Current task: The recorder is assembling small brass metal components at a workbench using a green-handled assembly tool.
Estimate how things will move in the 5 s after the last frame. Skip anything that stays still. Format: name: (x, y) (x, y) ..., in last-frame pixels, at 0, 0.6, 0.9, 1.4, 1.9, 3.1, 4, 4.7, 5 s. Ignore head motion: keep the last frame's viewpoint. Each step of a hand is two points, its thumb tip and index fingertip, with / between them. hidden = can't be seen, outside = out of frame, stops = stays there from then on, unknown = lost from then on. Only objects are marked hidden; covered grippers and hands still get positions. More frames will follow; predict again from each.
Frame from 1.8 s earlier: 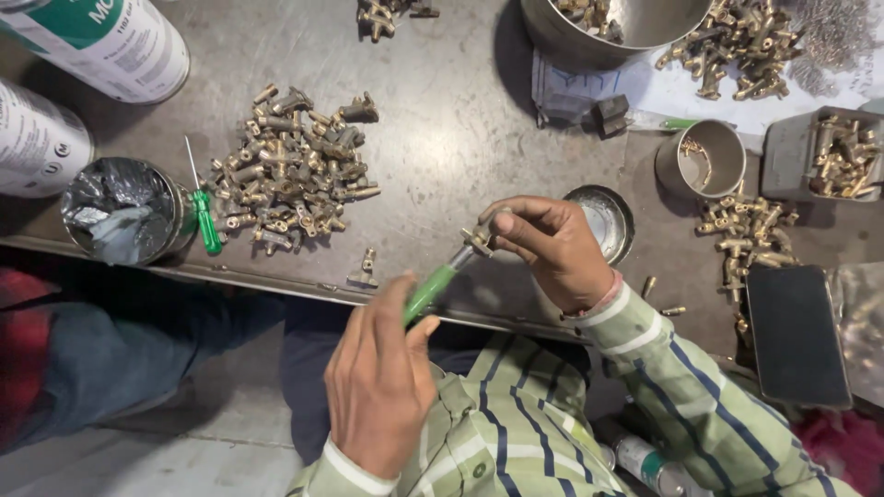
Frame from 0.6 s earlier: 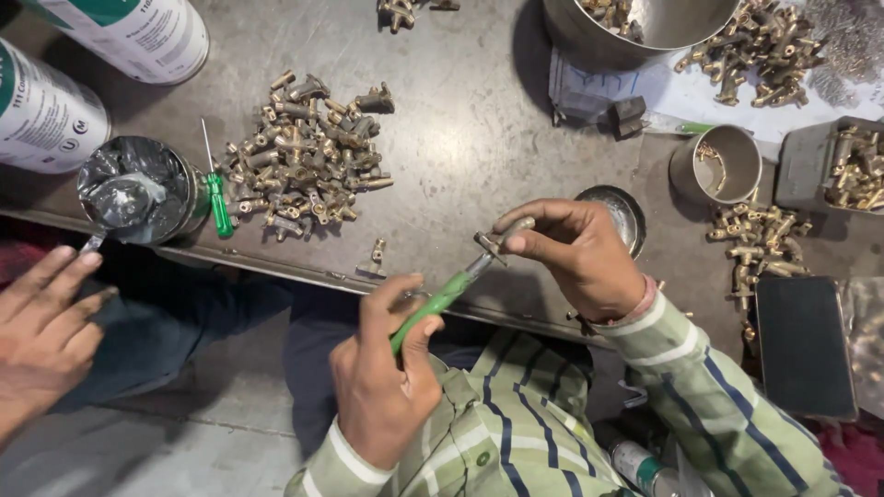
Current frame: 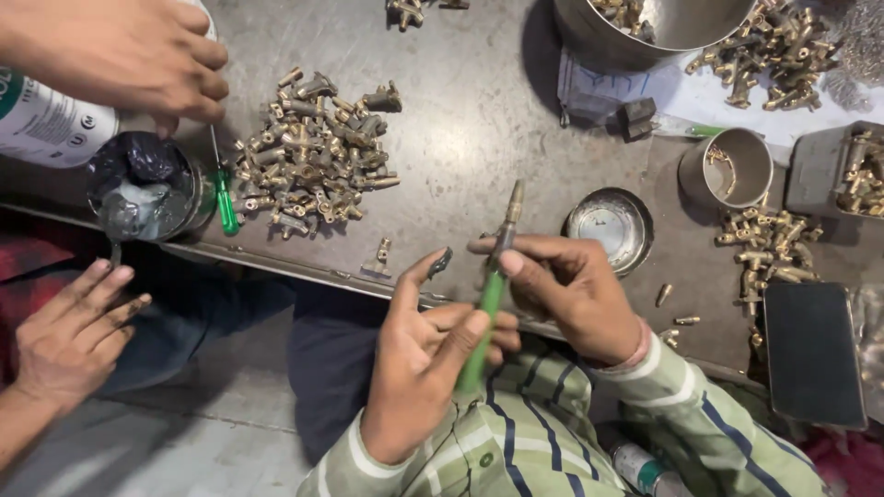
green-handled assembly tool: (489, 304) (569, 340) (568, 341) (459, 269) (463, 278) (457, 281) (441, 290) (469, 305) (452, 294)
brass valve body: hidden hidden hidden hidden (530, 218) (507, 232) (507, 236) (528, 236) (510, 242)
left hand: (471, 311)/(444, 253) (466, 309)/(471, 230) (462, 313)/(466, 237) (482, 318)/(432, 244) (447, 298)/(428, 267) (445, 285)/(437, 257) (434, 308)/(420, 257) (456, 309)/(450, 263) (444, 306)/(429, 258)
right hand: (511, 264)/(482, 252) (528, 292)/(499, 259) (531, 286)/(500, 261) (485, 260)/(465, 234) (549, 199)/(522, 180) (531, 224)/(514, 211) (527, 232)/(506, 195) (549, 238)/(529, 215) (532, 240)/(513, 224)

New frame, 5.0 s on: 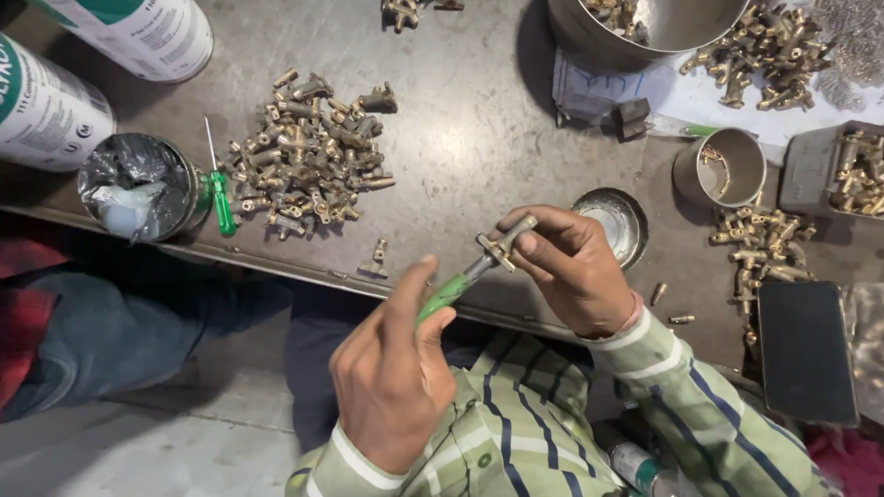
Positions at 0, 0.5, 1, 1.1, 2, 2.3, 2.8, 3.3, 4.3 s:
green-handled assembly tool: (446, 294) (433, 283) (371, 286) (359, 290) (375, 341) (344, 342) (447, 301) (575, 336) (471, 274)
brass valve body: (378, 101) (378, 101) (366, 100) (409, 104) (426, 270) hidden hidden hidden hidden
left hand: (438, 305)/(423, 258) (426, 294)/(388, 242) (367, 318)/(326, 267) (357, 314)/(320, 270) (378, 357)/(345, 319) (341, 353)/(306, 323) (434, 305)/(401, 256) (458, 316)/(454, 238) (484, 316)/(427, 244)
right hand: (527, 239)/(508, 223) outside (383, 98)/(390, 83) (414, 106)/(425, 98) (454, 229)/(431, 215) (430, 240)/(420, 222) (464, 278)/(437, 270) (530, 292)/(501, 262) (489, 257)/(479, 243)

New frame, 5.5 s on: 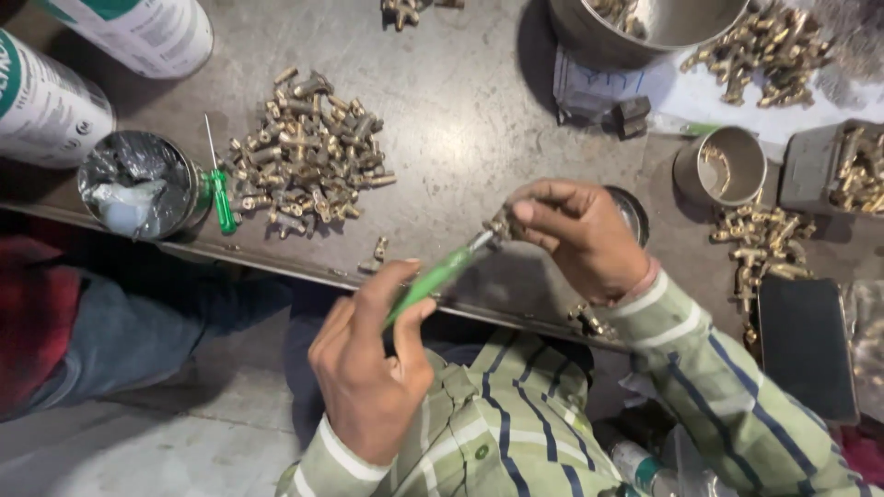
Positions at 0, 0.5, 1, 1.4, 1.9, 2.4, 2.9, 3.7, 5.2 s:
green-handled assembly tool: (437, 277) (465, 283) (450, 291) (452, 275) (469, 299) (446, 297) (437, 296) (420, 282) (417, 282)
brass valve body: (506, 224) (514, 220) (516, 219) (510, 236) (561, 199) (545, 214) (512, 232) hidden hidden
left hand: (417, 291)/(405, 256) (444, 302)/(438, 268) (442, 299)/(428, 257) (416, 298)/(427, 267) (442, 307)/(440, 264) (439, 315)/(410, 269) (429, 313)/(407, 270) (415, 296)/(380, 253) (401, 304)/(391, 263)
right hand: (527, 212)/(512, 205) (535, 210)/(521, 195) (540, 211)/(522, 187) (532, 225)/(515, 225) (583, 202)/(561, 182) (566, 214)/(549, 196) (545, 216)/(506, 210) unknown

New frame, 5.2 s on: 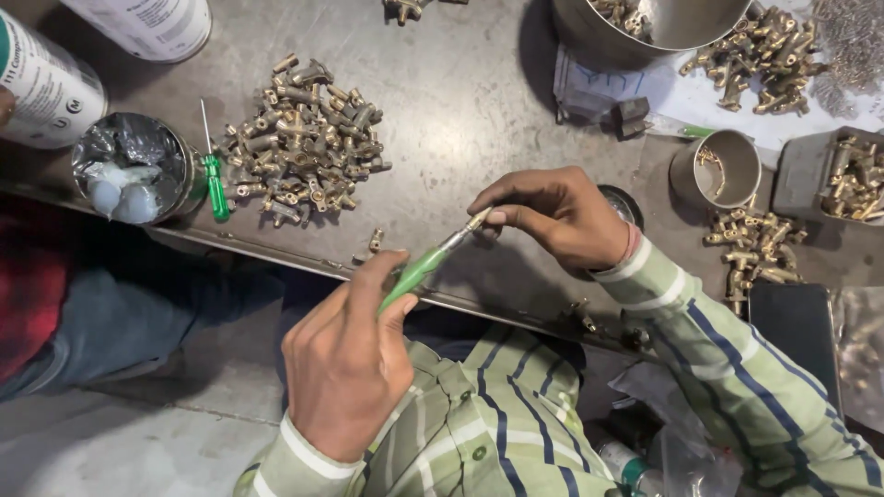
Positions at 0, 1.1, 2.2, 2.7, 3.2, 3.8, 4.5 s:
green-handled assembly tool: (416, 273) (412, 298) (408, 303) (399, 340) (422, 307) (542, 312) (590, 351)
brass valve body: (492, 225) (507, 218) (508, 220) (480, 269) (485, 251) hidden hidden
left hand: (399, 295)/(390, 253) (396, 316)/(375, 271) (389, 317)/(368, 273) (389, 358)/(370, 319) (407, 327)/(397, 289) (467, 315)/(443, 247) (424, 310)/(482, 236)
right hand: (494, 218)/(474, 211) (524, 222)/(510, 212) (523, 226)/(510, 212) (505, 266)/(484, 231) (484, 271)/(471, 240) (527, 265)/(500, 243) (544, 298)/(513, 261)

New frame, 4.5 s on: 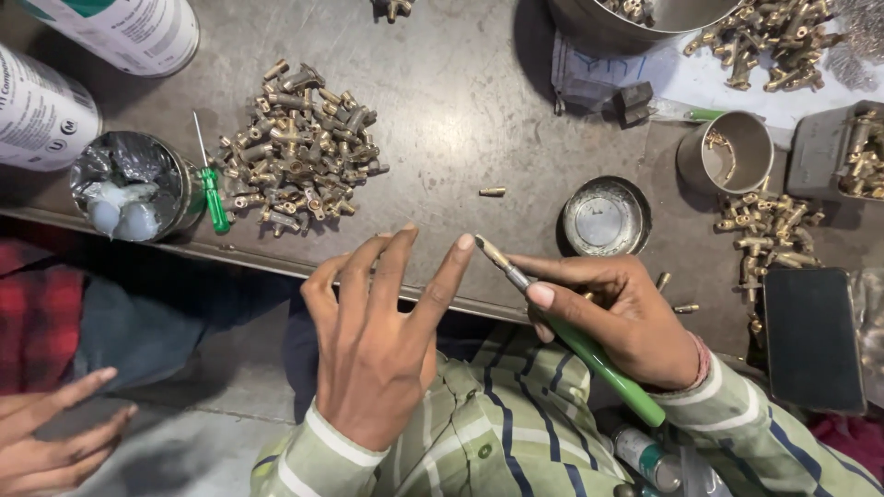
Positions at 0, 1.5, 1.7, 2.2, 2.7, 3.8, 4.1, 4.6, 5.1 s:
green-handled assembly tool: (586, 348) (438, 274) (431, 281) (454, 294) (452, 274) (442, 295) (447, 271) (426, 288) (434, 291)
brass valve body: hidden (508, 215) (504, 217) (511, 224) (508, 218) (577, 160) (509, 215) (507, 234) (514, 234)
left hand: (415, 315)/(466, 239) (414, 302)/(400, 260) (406, 305)/(400, 263) (426, 308)/(422, 274) (439, 300)/(424, 257) (439, 315)/(412, 277) (425, 304)/(402, 272) (405, 312)/(392, 271) (431, 301)/(402, 250)
right hand: (536, 296)/(505, 260) (540, 212)/(515, 190) (531, 218)/(512, 194) (533, 217)/(515, 203) (534, 209)/(515, 200) (586, 181)/(566, 182) (543, 209)/(518, 194) (527, 238)/(511, 218) (549, 217)/(529, 199)

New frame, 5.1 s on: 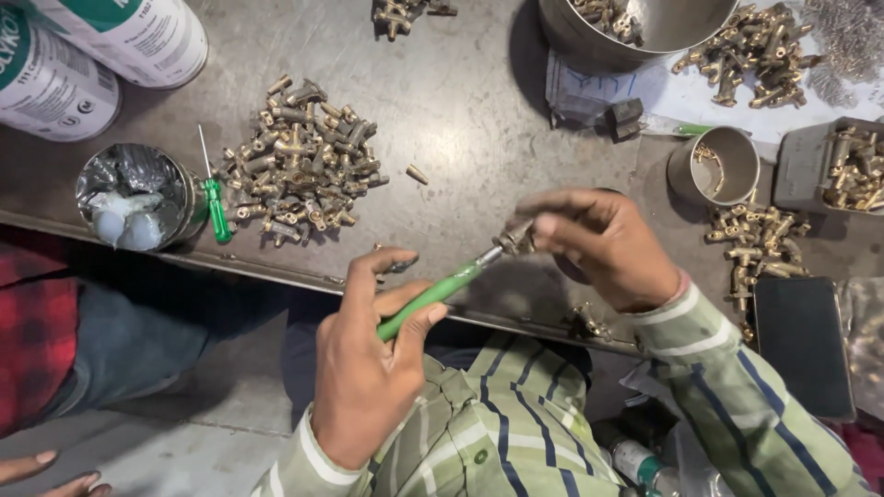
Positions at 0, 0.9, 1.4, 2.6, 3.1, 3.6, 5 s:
green-handled assembly tool: (437, 293) (317, 401) (247, 462) (415, 281) (401, 288) (400, 293) (438, 314)
brass valve body: hidden hidden hidden (454, 224) (464, 227) (454, 237) (536, 245)
left hand: (434, 302)/(406, 251) (282, 437)/(259, 401) (252, 484)/(213, 447) (395, 314)/(388, 266) (392, 318)/(374, 279) (388, 328)/(374, 292) (415, 325)/(405, 279)
right hand: (550, 222)/(530, 205) (495, 206)/(475, 206) (475, 193)/(465, 189) (470, 241)/(468, 237) (479, 246)/(478, 242) (468, 258)/(467, 253) (529, 217)/(502, 206)

